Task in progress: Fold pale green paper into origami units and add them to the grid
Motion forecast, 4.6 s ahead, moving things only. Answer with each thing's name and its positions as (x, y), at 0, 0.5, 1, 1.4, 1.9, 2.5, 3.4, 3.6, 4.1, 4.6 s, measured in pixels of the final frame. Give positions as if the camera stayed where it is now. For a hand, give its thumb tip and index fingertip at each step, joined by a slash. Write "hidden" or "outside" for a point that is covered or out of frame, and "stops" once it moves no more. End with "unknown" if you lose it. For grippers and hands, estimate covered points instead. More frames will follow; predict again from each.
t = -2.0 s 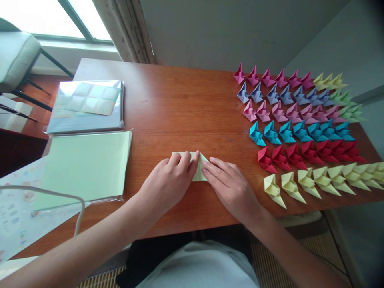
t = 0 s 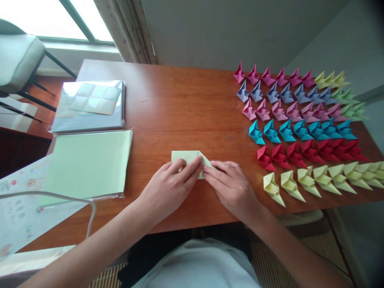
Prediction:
pale green folded paper: (196, 164) (197, 165) (198, 165) (198, 164) (198, 164) (205, 155) (205, 172) (205, 172) (206, 172) (202, 176)
left hand: (186, 177)/(201, 166) (186, 179)/(201, 166) (185, 180)/(201, 164) (185, 179)/(201, 165) (187, 178)/(202, 163) (202, 172)/(201, 177) (184, 175)/(195, 163) (185, 175)/(196, 162) (187, 175)/(197, 161) (189, 176)/(198, 161)
right hand: (210, 181)/(201, 177) (207, 154)/(205, 157) (202, 150)/(209, 154) (220, 168)/(229, 169) (219, 170)/(220, 170) (199, 199)/(197, 188) (223, 165)/(220, 163) (223, 165)/(220, 163) (223, 164)/(216, 158) (216, 184)/(204, 178)

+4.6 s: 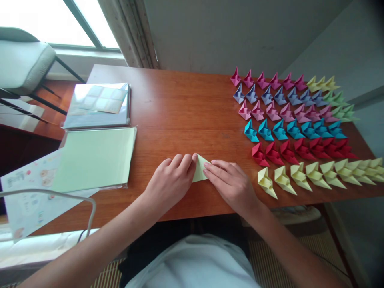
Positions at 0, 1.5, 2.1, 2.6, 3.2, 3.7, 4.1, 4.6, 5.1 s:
left hand: (187, 170)/(196, 157) (189, 170)/(196, 159) (192, 177)/(201, 164) (192, 178)/(201, 164) (189, 177)/(199, 165) (188, 178)/(199, 166) (187, 177)/(200, 167) (190, 176)/(200, 165) (207, 183)/(206, 157)
right hand: (212, 177)/(201, 172) (212, 179)/(204, 173) (212, 179)/(203, 174) (213, 179)/(203, 173) (203, 150)/(206, 155) (199, 154)/(212, 158) (227, 171)/(234, 171) (219, 172)/(226, 174) (222, 164)/(221, 168)

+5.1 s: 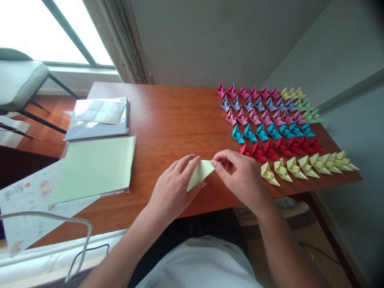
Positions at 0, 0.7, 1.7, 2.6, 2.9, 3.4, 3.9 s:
pale green folded paper: (200, 173) (201, 179) (203, 176) (201, 174) (203, 170) (202, 174) (205, 183)
left hand: (203, 182)/(201, 158) (207, 183)/(204, 162) (207, 183)/(207, 160) (203, 179)/(204, 159) (204, 179)/(205, 157) (195, 177)/(200, 157) (206, 174)/(210, 169)
right hand: (214, 162)/(214, 165) (204, 170)/(202, 166) (204, 172)/(205, 175) (207, 169)/(203, 165) (210, 173)/(201, 161) (211, 169)/(200, 164) (210, 179)/(201, 166)

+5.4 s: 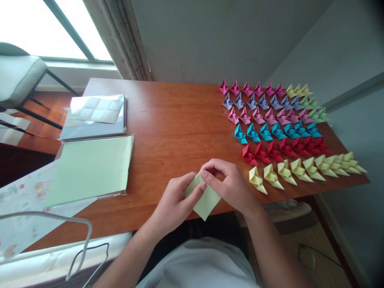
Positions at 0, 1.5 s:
pale green folded paper: (203, 197) (196, 187)
left hand: (207, 184)/(201, 195) (199, 174)/(191, 190)
right hand: (201, 172)/(202, 178) (203, 175)/(207, 185)

